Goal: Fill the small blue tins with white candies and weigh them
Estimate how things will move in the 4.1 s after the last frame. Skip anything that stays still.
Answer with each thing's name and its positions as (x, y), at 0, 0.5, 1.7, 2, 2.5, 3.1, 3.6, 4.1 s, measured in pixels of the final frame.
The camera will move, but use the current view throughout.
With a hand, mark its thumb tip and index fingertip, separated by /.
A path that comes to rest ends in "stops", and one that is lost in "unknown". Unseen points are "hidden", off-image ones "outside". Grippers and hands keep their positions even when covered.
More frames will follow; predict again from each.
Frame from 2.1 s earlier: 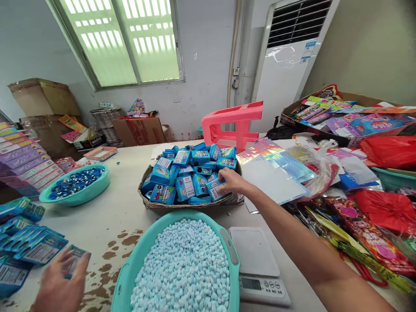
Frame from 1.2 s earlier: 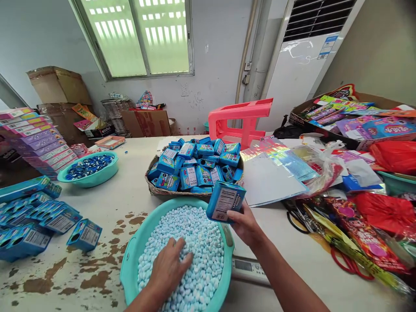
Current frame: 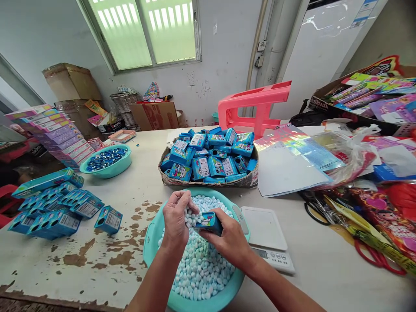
small blue candy tin: (209, 223) (207, 223) (219, 214) (217, 218) (208, 224) (209, 221) (211, 215) (250, 214)
left hand: (190, 191)/(188, 197) (190, 189)/(190, 195) (211, 225)/(206, 224) (197, 206)/(194, 213) (193, 188)/(191, 203) (193, 186)/(193, 196) (190, 184)/(192, 191) (208, 198)/(207, 193)
right hand: (203, 230)/(207, 220) (201, 230)/(204, 217) (215, 220)/(221, 210) (213, 224)/(218, 215) (202, 234)/(208, 221) (204, 229)/(208, 216) (207, 225)/(212, 213) (249, 219)/(252, 207)

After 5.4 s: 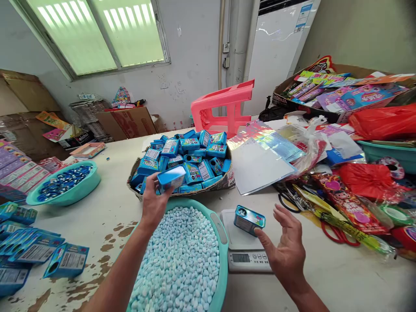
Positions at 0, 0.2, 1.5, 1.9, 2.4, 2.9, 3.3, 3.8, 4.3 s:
small blue candy tin: (171, 179) (169, 205) (187, 300) (189, 254) (183, 248) (181, 247) (181, 249) (185, 244) (190, 242)
left hand: (174, 186)/(162, 175) (170, 207)/(163, 198) unknown
right hand: (257, 228)/(275, 211) (227, 251)/(232, 233) (191, 304)/(194, 273) (185, 265)/(190, 247) (173, 264)/(175, 246) (176, 257)/(177, 241) (177, 256)/(178, 240) (183, 255)/(186, 236) (191, 248)/(194, 231)

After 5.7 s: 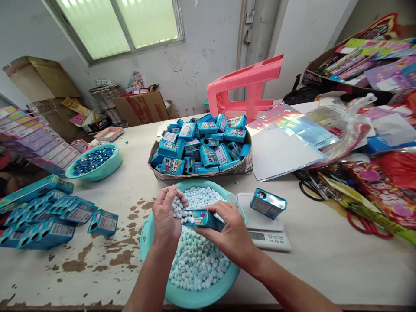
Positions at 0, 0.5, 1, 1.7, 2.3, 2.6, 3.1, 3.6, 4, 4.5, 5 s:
small blue candy tin: (268, 204) (268, 204) (268, 204) (268, 204) (268, 204) (267, 196) (214, 211) (257, 205) (262, 203) stops
small blue candy tin: (202, 220) (202, 222) (201, 220) (280, 264) (266, 274) stops
left hand: (180, 187)/(177, 192) (183, 187)/(181, 195) (184, 187)/(181, 195) (206, 226)/(200, 225) (184, 201)/(186, 207) (188, 199)/(190, 205) (186, 173)/(188, 188) (197, 213)/(191, 206) (200, 233)/(196, 223) (197, 248)/(194, 242) (196, 247)/(195, 242)
right hand: (198, 230)/(200, 214) (199, 230)/(201, 213) (197, 231)/(200, 213) (297, 280)/(290, 252) (290, 241)/(293, 223) (266, 198)/(270, 192) (213, 221)/(214, 205) (257, 209)/(260, 197) (268, 206)/(272, 195) (296, 208)/(294, 206) (282, 206)/(283, 201)

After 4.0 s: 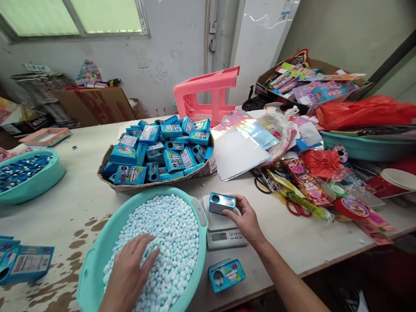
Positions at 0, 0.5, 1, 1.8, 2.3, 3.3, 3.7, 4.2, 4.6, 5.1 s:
small blue candy tin: (222, 205) (221, 204) (221, 204) (206, 210) (175, 224) (224, 206) (224, 205) (224, 205) (225, 204) (186, 223)
left hand: (158, 251)/(156, 239) (151, 272)/(149, 264) (151, 270)/(151, 263) (146, 233)/(147, 246) (156, 226)/(172, 229) (135, 247)/(135, 245) (143, 234)/(143, 233) (215, 200)/(216, 189) (228, 215)/(228, 200) (152, 209)/(170, 205)
right hand: (226, 208)/(230, 196) (249, 206)/(248, 204) (238, 206)/(239, 201) (206, 216)/(210, 202) (175, 236)/(175, 220) (228, 209)/(232, 196) (262, 214)/(262, 210) (263, 228)/(261, 224) (238, 232)/(245, 208) (191, 234)/(190, 218)

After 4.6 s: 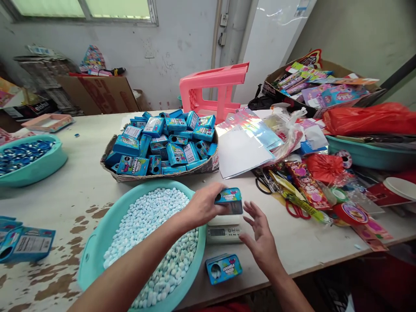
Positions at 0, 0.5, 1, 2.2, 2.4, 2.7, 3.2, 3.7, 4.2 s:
small blue candy tin: (228, 201) (191, 215) (191, 215) (78, 191) (66, 225) (61, 227) stops
small blue candy tin: (224, 269) (224, 269) (224, 269) (224, 269) (224, 270) (234, 244) (226, 225) (219, 208) (179, 230)
left hand: (230, 212)/(231, 197) (155, 201)/(173, 198) (145, 205)/(165, 201) (76, 197)/(58, 189) (65, 220)/(52, 218) (88, 218)/(79, 206) (158, 236)/(154, 246) (134, 213)/(136, 221) (143, 189)/(147, 207)
right hand: (239, 229)/(246, 206) (193, 227)/(192, 212) (191, 228)/(191, 212) (223, 272)/(211, 232) (231, 294)/(217, 263) (230, 255)/(230, 240) (220, 235)/(223, 219) (211, 217)/(215, 203) (169, 243)/(172, 226)

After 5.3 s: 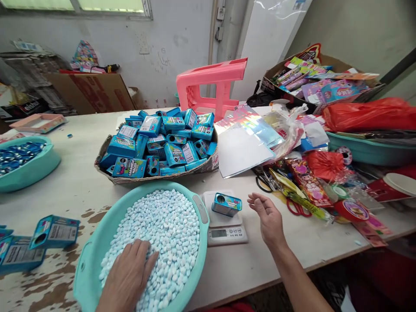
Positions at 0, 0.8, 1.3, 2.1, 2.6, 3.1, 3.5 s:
small blue candy tin: (227, 205) (227, 206) (223, 206) (166, 233) (124, 254) (38, 278) outside
small blue candy tin: (190, 153) (190, 153) (190, 153) (190, 153) (190, 153) (190, 153) (178, 153)
left hand: (154, 254)/(153, 254) (149, 249)/(146, 251) (133, 234)/(142, 230) (141, 236)/(153, 233) (119, 263)/(121, 237) unknown
right hand: (256, 200)/(253, 195) (234, 211)/(238, 196) (224, 214)/(228, 202) (167, 245)/(168, 230) (151, 247)/(151, 220) (160, 158)/(173, 146) (174, 148)/(178, 144)

